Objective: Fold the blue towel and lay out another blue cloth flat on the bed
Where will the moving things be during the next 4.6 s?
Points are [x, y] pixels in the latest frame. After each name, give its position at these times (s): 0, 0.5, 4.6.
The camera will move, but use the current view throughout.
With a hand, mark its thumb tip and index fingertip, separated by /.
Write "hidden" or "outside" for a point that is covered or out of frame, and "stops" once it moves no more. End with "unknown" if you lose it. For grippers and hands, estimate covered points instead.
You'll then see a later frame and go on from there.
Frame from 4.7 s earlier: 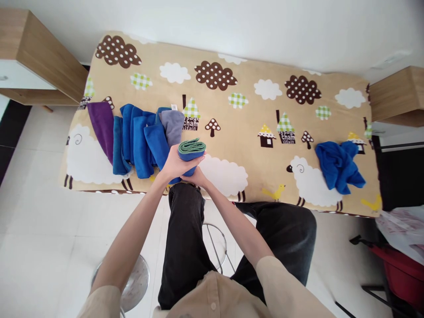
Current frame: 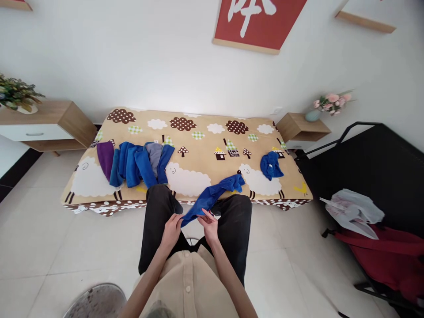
long blue cloth: [211, 195] [206, 201] [228, 178]
left hand: [181, 218]/[185, 217] [181, 232]/[185, 231] [173, 148]/[169, 151]
right hand: [199, 217]/[201, 211] [205, 219]/[203, 218] [292, 168]/[291, 166]

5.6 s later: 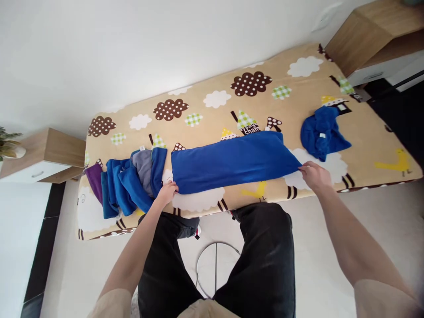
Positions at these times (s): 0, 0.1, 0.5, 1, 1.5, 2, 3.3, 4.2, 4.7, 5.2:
long blue cloth: [232, 162] [232, 162] [234, 163] [233, 166] [221, 169] [218, 170] [219, 169] [222, 169] [222, 168] [218, 170]
left hand: [176, 191]/[178, 193] [177, 192]/[179, 194] [173, 196]/[176, 198] [196, 196]/[197, 197] [205, 193]/[205, 195] stops
right hand: [302, 169]/[297, 169] [302, 173]/[296, 173] [306, 178]/[300, 175] [295, 180]/[292, 180] [229, 178]/[225, 168] [271, 163]/[275, 154] [246, 153]/[244, 143] [271, 136]/[269, 133] [282, 127]/[282, 123] [271, 135]/[277, 128]

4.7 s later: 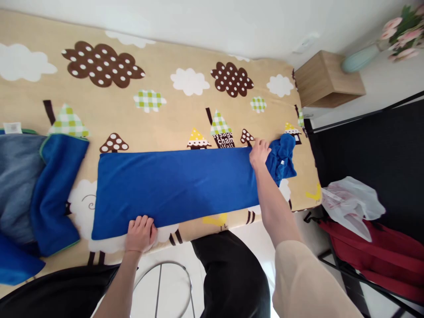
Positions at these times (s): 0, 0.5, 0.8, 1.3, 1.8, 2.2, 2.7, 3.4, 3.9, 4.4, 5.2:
long blue cloth: [182, 185] [177, 187] [184, 186] [191, 184] [203, 179] [205, 178] [202, 176] [209, 178] [205, 179] [192, 183] [180, 186]
left hand: [153, 223]/[153, 223] [153, 223]/[153, 223] [153, 224]/[154, 225] [152, 224]/[152, 225] [185, 216]/[186, 207] [191, 199]/[192, 184] [105, 203]/[93, 189] [188, 184]/[191, 171] [127, 167]/[121, 151] [148, 219]/[150, 202] [151, 219]/[150, 200]
right hand: [254, 147]/[254, 141] [242, 152]/[248, 145] [238, 159]/[250, 149] [210, 206]/[211, 191] [212, 205]/[213, 190] [213, 205]/[212, 190] [212, 206]/[212, 190] [213, 207]/[214, 191] [213, 206]/[214, 191] [212, 205]/[213, 191] [249, 207]/[257, 201]

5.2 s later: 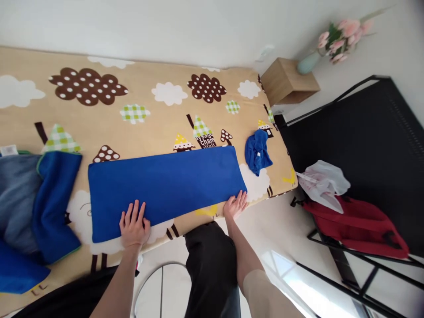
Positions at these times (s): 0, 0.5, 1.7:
right hand: [235, 198]/[243, 191] [233, 212]/[227, 198] [192, 305]/[198, 279]

